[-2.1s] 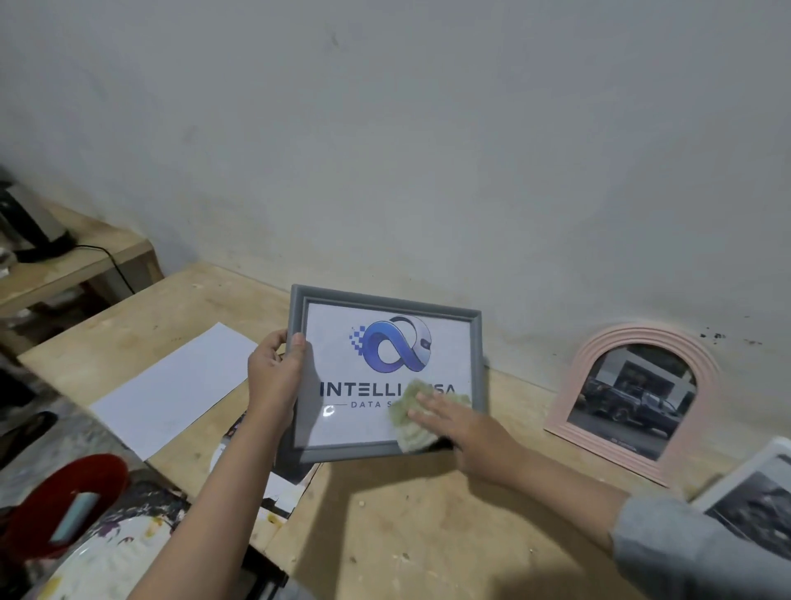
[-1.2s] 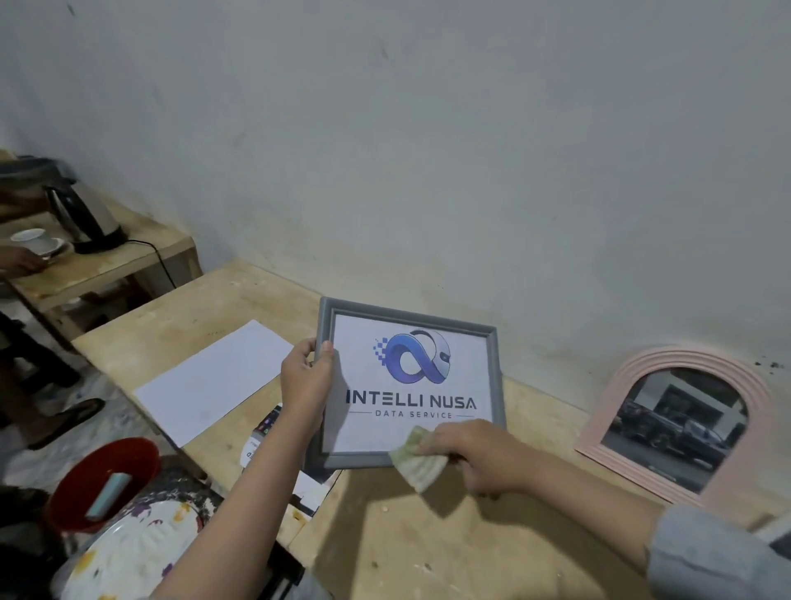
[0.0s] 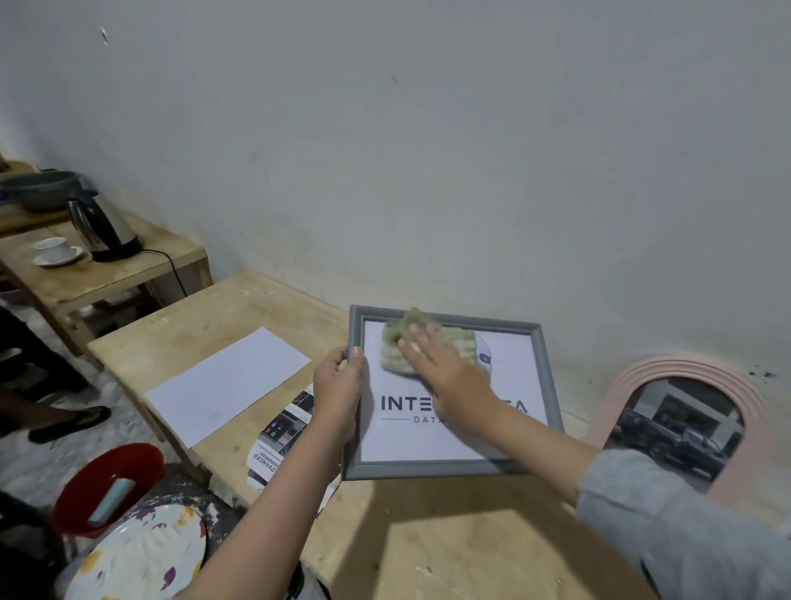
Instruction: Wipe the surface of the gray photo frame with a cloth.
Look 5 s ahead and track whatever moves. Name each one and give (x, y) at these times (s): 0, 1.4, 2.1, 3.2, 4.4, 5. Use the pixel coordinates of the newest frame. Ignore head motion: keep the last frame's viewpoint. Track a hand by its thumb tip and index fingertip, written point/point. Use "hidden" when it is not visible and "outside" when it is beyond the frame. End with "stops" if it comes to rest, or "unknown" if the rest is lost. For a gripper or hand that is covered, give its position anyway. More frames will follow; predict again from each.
gray photo frame with logo: (450, 393) (469, 420) (458, 414) (421, 405) (409, 382) (428, 388)
green striped cloth: (420, 343) (422, 360) (419, 394) (486, 336) (526, 391) (452, 425)
left hand: (356, 348)/(364, 349) (380, 367)/(391, 371) (369, 365)/(377, 375) (329, 362)/(339, 367) (323, 354)/(331, 359) (357, 364)/(363, 369)
right hand: (442, 388)/(402, 342) (446, 410)/(399, 363) (442, 437)/(397, 403) (525, 348)/(489, 335) (549, 420)/(526, 378) (465, 460)/(445, 416)

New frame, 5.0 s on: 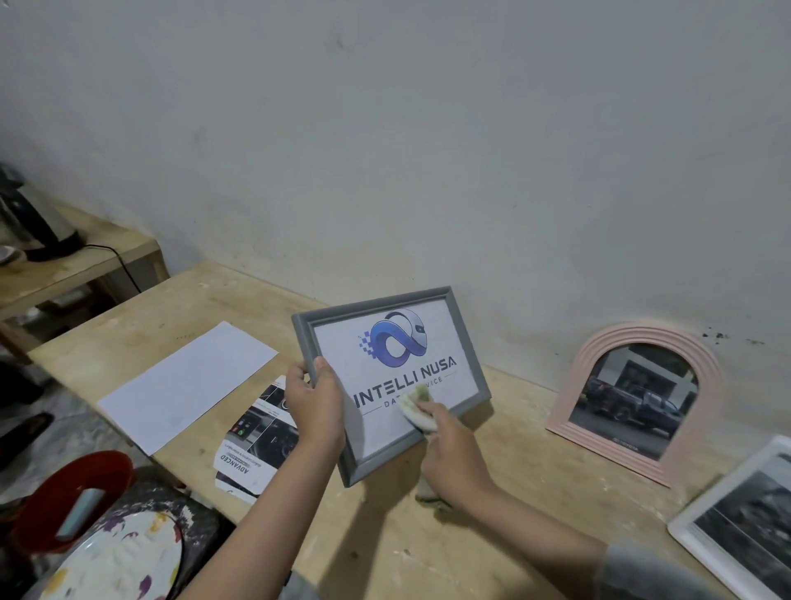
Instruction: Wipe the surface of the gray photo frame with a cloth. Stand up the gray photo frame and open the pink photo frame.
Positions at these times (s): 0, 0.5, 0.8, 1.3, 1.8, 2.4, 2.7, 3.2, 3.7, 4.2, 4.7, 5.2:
gray photo frame with logo: (393, 376) (415, 399) (427, 407) (398, 420) (380, 416) (242, 352) (226, 350) (289, 335) (433, 338) (462, 341) (454, 336) (455, 336)
green striped cloth: (419, 412) (393, 360) (345, 350) (341, 429) (370, 527) (360, 324) (342, 332) (346, 334) stops
left hand: (317, 358)/(324, 363) (336, 368)/(343, 377) (332, 367)/(349, 375) (325, 383)/(332, 395) (287, 384)/(300, 396) (148, 321)/(157, 331) (127, 316)/(139, 323) (202, 288)/(213, 295) (360, 293)/(372, 294) (408, 296)/(406, 300) (470, 339)/(457, 329) (604, 362)/(578, 348)
right hand: (436, 445)/(414, 402) (408, 354)/(385, 323) (377, 389)/(341, 347) (380, 454)/(338, 424) (408, 507)/(360, 502) (371, 326)/(358, 321) (352, 336)/(343, 328) (360, 302)/(354, 311) (480, 331)/(505, 335) (507, 347)/(542, 350) (574, 381)/(600, 374) (653, 413)/(728, 409)

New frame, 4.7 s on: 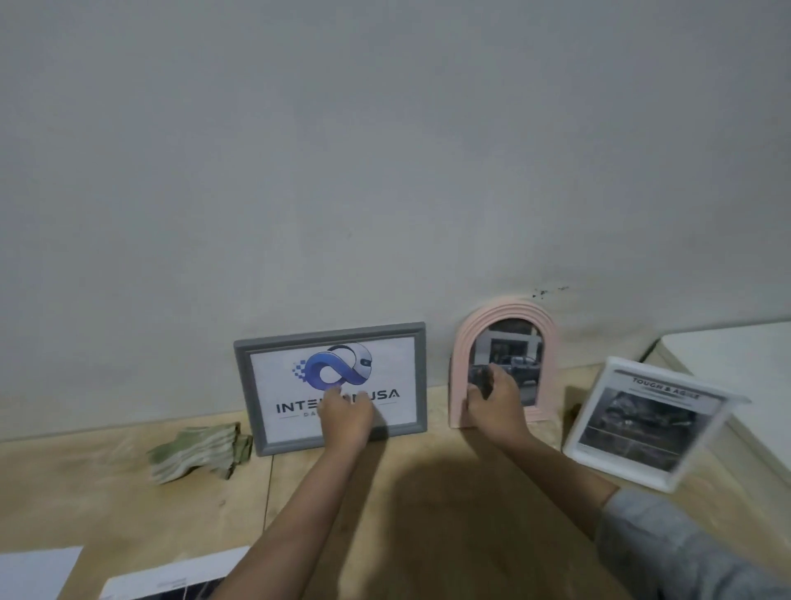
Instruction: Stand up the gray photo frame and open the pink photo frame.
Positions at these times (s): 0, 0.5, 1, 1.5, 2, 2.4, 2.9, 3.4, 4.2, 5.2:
pink arched photo frame: (504, 365) (493, 366) (481, 367) (470, 508) (448, 571) (443, 575) (439, 597) outside stops
brown arched backing board: hidden hidden hidden (512, 501) (457, 589) (449, 596) outside (463, 583) (675, 594) (679, 592)
dark truck picture with white back: (507, 362) (502, 365) (502, 369) hidden hidden hidden hidden outside outside outside
left hand: (360, 394)/(338, 385) (486, 356)/(457, 349) (474, 338)/(459, 357) (436, 483)/(447, 488) (373, 595)/(398, 590) (362, 595)/(370, 571) outside (377, 582)/(372, 552) outside/(619, 596) outside
right hand: (472, 386)/(485, 366) (528, 375)/(567, 344) (558, 365)/(562, 345) (543, 554)/(531, 547) outside/(539, 574) outside/(532, 589) outside/(519, 592) (539, 582)/(543, 570) outside/(738, 567) outside/(515, 581)

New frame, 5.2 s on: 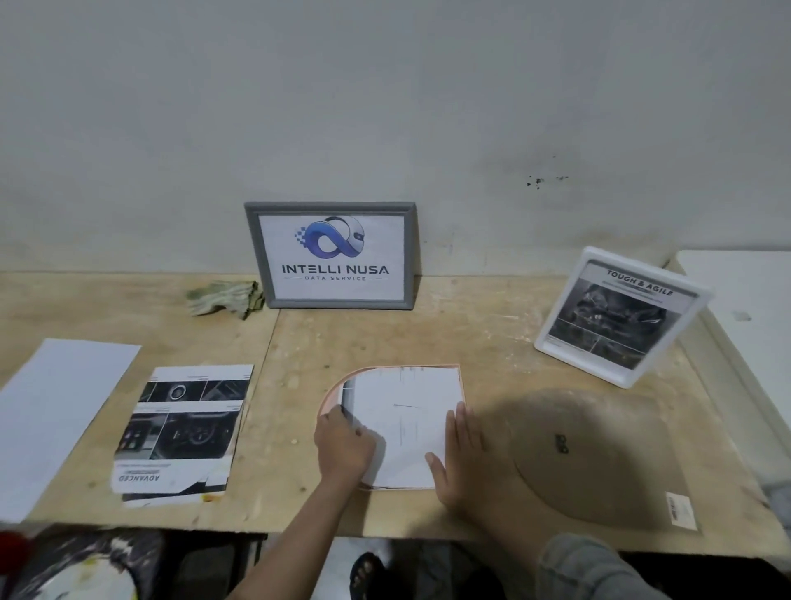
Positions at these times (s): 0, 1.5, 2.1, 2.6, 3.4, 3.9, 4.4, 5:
dark truck picture with white back: (400, 426) (48, 432) (62, 433) stops
arched car brochure cutout: (183, 428) (183, 428) (188, 434) (192, 436) (285, 412) (407, 430) (402, 427) (370, 421)
left hand: (357, 430)/(352, 427) (10, 463)/outside (79, 485)/(65, 488) (144, 471)/(133, 486) (189, 425)/(187, 417) (346, 417)/(352, 413) (368, 415)/(367, 398) (531, 449)/(518, 441)
right hand: (430, 446)/(454, 428) (49, 394)/(68, 364) (142, 396)/(152, 378) (214, 415)/(210, 381) (290, 370)/(296, 356) (424, 420)/(442, 420) (440, 420)/(460, 400) (640, 471)/(666, 458)

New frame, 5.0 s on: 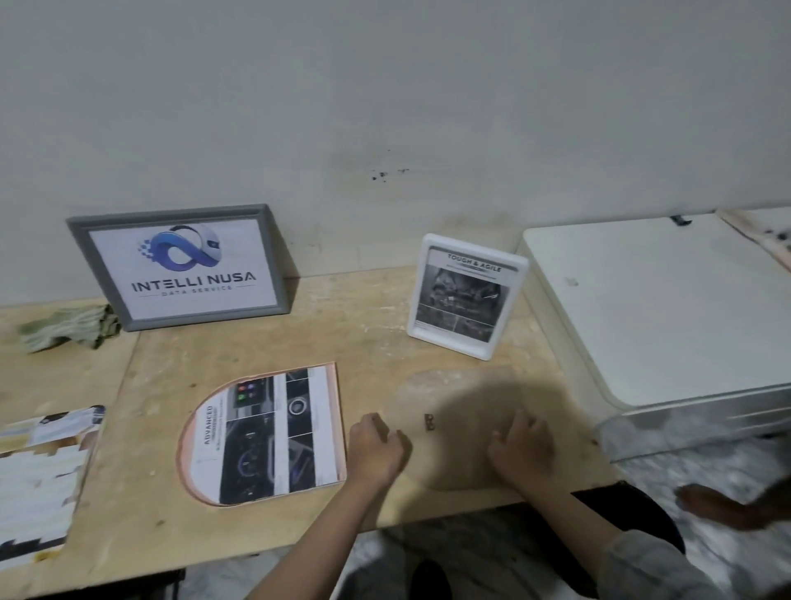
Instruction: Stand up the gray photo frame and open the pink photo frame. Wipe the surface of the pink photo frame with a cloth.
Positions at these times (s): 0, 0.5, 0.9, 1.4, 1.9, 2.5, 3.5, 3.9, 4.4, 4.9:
pink arched photo frame: (262, 434) (262, 434) (262, 434) (262, 434) (262, 434) (262, 434) (249, 436) (230, 416) (133, 369) (1, 387)
brown arched backing board: (457, 427) (457, 428) (359, 422) (253, 437) (256, 437) (258, 433) (259, 434) (242, 412) hidden hidden
arched car brochure cutout: (266, 434) (266, 434) (266, 434) (266, 434) hidden hidden hidden hidden (198, 357) (85, 378)
left hand: (393, 430)/(384, 425) (399, 418)/(385, 420) (295, 420)/(295, 427) (198, 444)/(191, 450) (239, 475)/(190, 433) (237, 476)/(198, 423) (240, 490)/(194, 436) (179, 417)/(168, 429) (38, 333)/(73, 359) outside
right hand: (494, 431)/(517, 415) (500, 413)/(530, 410) (414, 420)/(437, 403) (297, 439)/(324, 429) (280, 461)/(318, 412) (273, 463)/(310, 394) (283, 466)/(333, 390) (274, 418)/(311, 388) (198, 376)/(209, 363) (85, 339)/(100, 357)

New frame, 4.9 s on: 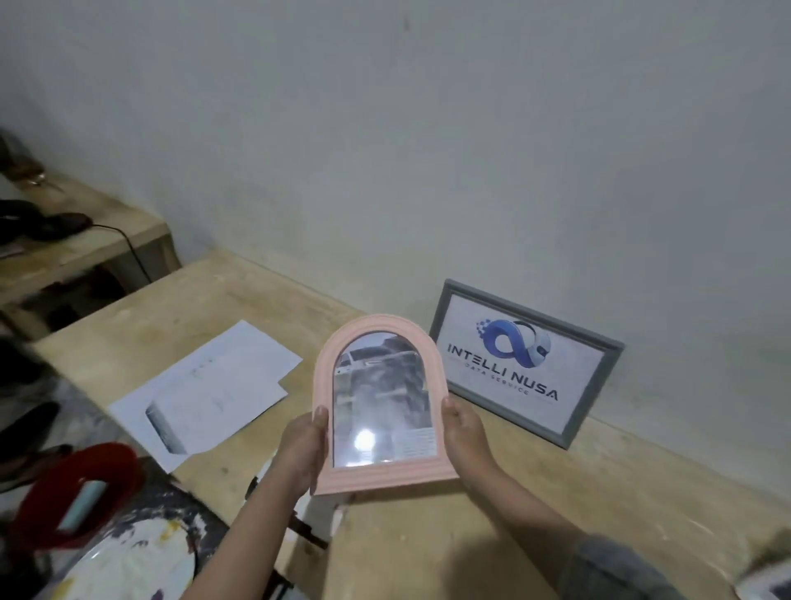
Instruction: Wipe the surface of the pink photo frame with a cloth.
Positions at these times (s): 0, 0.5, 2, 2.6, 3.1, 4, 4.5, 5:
green striped cloth: (375, 343) (367, 338) (499, 371) (530, 346) (516, 366) (500, 367) (500, 336) (479, 464)
pink arched photo frame: (382, 403) (266, 317) (487, 387) (578, 420) (549, 426) (567, 423) (552, 436) (525, 443)
arched car brochure cutout: (382, 398) (272, 323) (483, 382) (569, 418) (542, 422) (552, 428) (546, 431) (519, 415)
left hand: (322, 403)/(340, 424) (229, 347)/(241, 366) (400, 372)/(403, 398) (454, 388)/(461, 414) (437, 390)/(436, 421) (443, 386)/(453, 413) (434, 392)/(435, 420) (425, 401)/(426, 426)
right hand: (443, 395)/(430, 408) (378, 359)/(379, 332) (528, 432)/(489, 386) (560, 405)/(517, 353) (569, 400)/(519, 358) (519, 419)/(481, 375) (551, 378)/(508, 335) (526, 464)/(470, 442)

